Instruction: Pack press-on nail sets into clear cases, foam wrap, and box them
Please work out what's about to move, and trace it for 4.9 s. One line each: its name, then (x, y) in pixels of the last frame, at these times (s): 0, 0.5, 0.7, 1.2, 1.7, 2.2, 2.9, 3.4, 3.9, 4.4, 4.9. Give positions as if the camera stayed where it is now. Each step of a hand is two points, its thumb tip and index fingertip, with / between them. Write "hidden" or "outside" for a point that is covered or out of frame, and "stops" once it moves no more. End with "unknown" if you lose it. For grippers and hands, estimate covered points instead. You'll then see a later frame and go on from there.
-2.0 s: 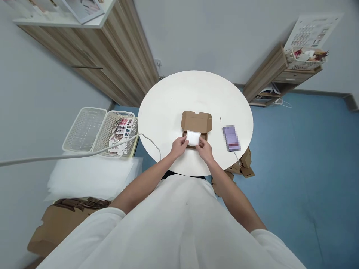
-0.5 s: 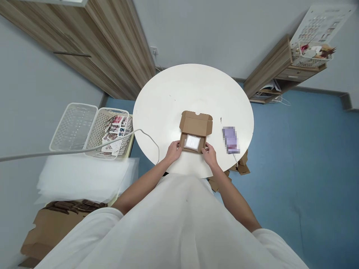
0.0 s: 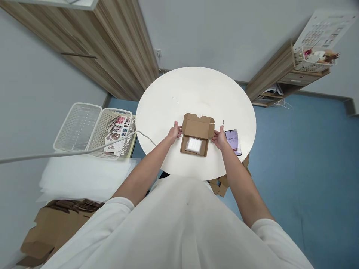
brown cardboard mailer box: (196, 139) (196, 138) (195, 143) (195, 148) (195, 149) (194, 148) (197, 141) (196, 140) (196, 141) (195, 142) (195, 147)
left hand: (176, 121)/(183, 128) (175, 125)/(185, 129) (174, 131)/(184, 133) (186, 148)/(185, 140) (185, 157)/(187, 151) (185, 158)/(182, 147) (187, 139)/(185, 138) (182, 137)/(184, 139) (181, 138)/(184, 133) (184, 140)/(183, 138) (183, 152)/(184, 145)
right hand: (224, 125)/(212, 132) (222, 129)/(208, 130) (222, 138)/(208, 136) (205, 152)/(208, 144) (201, 162)/(203, 154) (202, 160)/(206, 151) (212, 136)/(210, 146) (210, 134)/(213, 145) (209, 136)/(207, 141) (207, 144)/(207, 138) (204, 157)/(206, 148)

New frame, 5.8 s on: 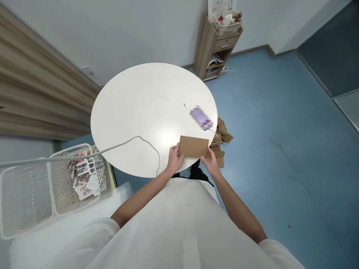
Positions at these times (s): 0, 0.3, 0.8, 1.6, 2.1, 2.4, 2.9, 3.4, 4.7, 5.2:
brown cardboard mailer box: (194, 147) (230, 139) (252, 128) hidden hidden hidden hidden hidden hidden hidden
white card of pink press-on nails: hidden hidden hidden hidden (91, 183) (91, 183) (93, 183) (95, 184) (128, 177) (146, 160)
left hand: (184, 154)/(180, 142) (218, 143)/(216, 130) (237, 131)/(234, 122) (136, 189)/(128, 186) (97, 212)/(93, 208) (93, 200)/(93, 196) (104, 186)/(104, 185) (98, 190)/(95, 186) (124, 182)/(125, 182) (141, 163)/(142, 163)
right hand: (203, 156)/(208, 146) (237, 150)/(242, 146) (247, 140)/(252, 135) (150, 175)/(148, 168) (107, 189)/(107, 184) (95, 184)/(98, 181) (99, 186)/(107, 181) (100, 184)/(92, 180) (134, 177)/(129, 167) (150, 156)/(151, 155)

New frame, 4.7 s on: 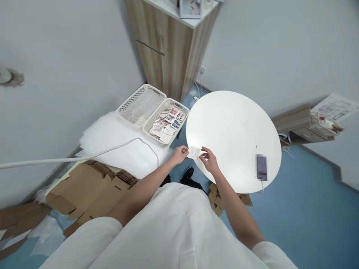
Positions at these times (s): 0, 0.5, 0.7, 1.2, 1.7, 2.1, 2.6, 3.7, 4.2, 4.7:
white card of pink press-on nails: (194, 152) (211, 154) (212, 155) (210, 154) (207, 154) (205, 148) (200, 143) (193, 132) stops
left hand: (189, 153)/(189, 152) (208, 153)/(207, 153) (209, 152)/(210, 153) (209, 153)/(208, 150) (201, 149)/(203, 147) (198, 152)/(203, 149) (196, 151)/(199, 147) (189, 141)/(190, 134) stops
right hand: (200, 157)/(201, 148) (218, 155)/(216, 154) (217, 155)/(215, 151) (212, 159)/(210, 156) (207, 162)/(206, 156) (203, 158)/(204, 151) (201, 152)/(200, 148) (191, 142)/(192, 137) stops

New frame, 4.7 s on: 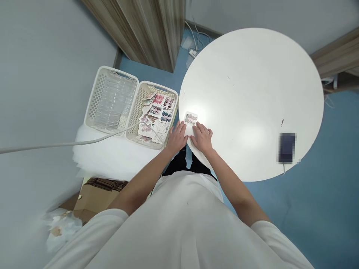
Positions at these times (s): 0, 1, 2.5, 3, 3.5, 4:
clear hinged plastic case: hidden hidden hidden (125, 118) (112, 127) (129, 148)
left hand: (188, 136)/(187, 125) (144, 160)/(141, 152) (121, 123)/(121, 111) (123, 122)/(125, 115) (103, 126)/(106, 124) (120, 152)/(126, 150)
right hand: (192, 136)/(193, 127) (174, 148)/(171, 144) (126, 124)/(131, 123) (126, 124)/(132, 124) (114, 124)/(112, 122) (139, 153)/(142, 138)

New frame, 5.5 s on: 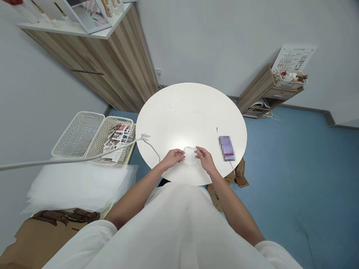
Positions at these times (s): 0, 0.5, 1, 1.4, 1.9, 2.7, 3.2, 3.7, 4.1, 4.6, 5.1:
left hand: (186, 157)/(185, 155) (183, 165)/(183, 143) (185, 162)/(186, 146) (185, 162)/(186, 147) (186, 162)/(188, 150) (186, 164)/(185, 157) (185, 166)/(184, 161) (184, 169)/(183, 158) (183, 168)/(182, 160) (185, 168)/(183, 161) (185, 162)/(184, 155)
right hand: (197, 153)/(196, 148) (194, 157)/(197, 146) (192, 160)/(198, 147) (193, 163)/(193, 149) (193, 161)/(196, 154) (197, 148)/(196, 150) (196, 154)/(196, 152) (193, 164)/(195, 158) (191, 165)/(195, 157) (191, 166)/(194, 160) (192, 163)/(194, 155)

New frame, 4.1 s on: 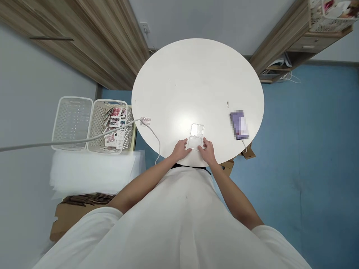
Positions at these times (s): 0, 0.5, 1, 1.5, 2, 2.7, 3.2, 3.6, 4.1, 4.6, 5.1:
white card of pink press-on nails: (145, 122) (145, 122) (145, 122) (145, 122) (145, 122) (145, 122) (146, 121) (145, 121) (148, 127) (173, 137) (196, 140)
clear hinged plastic case: (196, 137) (197, 134) (198, 129) stops
left hand: (192, 150)/(189, 141) (193, 150)/(191, 142) (192, 143)/(191, 136) (192, 144)/(191, 136) (177, 144)/(175, 137) (147, 128)/(142, 115) (148, 126)/(145, 116) (148, 125)/(144, 116) (151, 132)/(146, 120) (171, 144)/(169, 131) (194, 147)/(191, 135)
right hand: (199, 146)/(203, 138) (200, 148)/(202, 141) (200, 144)/(202, 135) (201, 145)/(202, 136) (203, 142)/(204, 137) (153, 131)/(157, 120) (152, 127)/(155, 116) (151, 127)/(154, 116) (154, 132)/(157, 119) (178, 144)/(178, 130) (199, 147)/(200, 135)

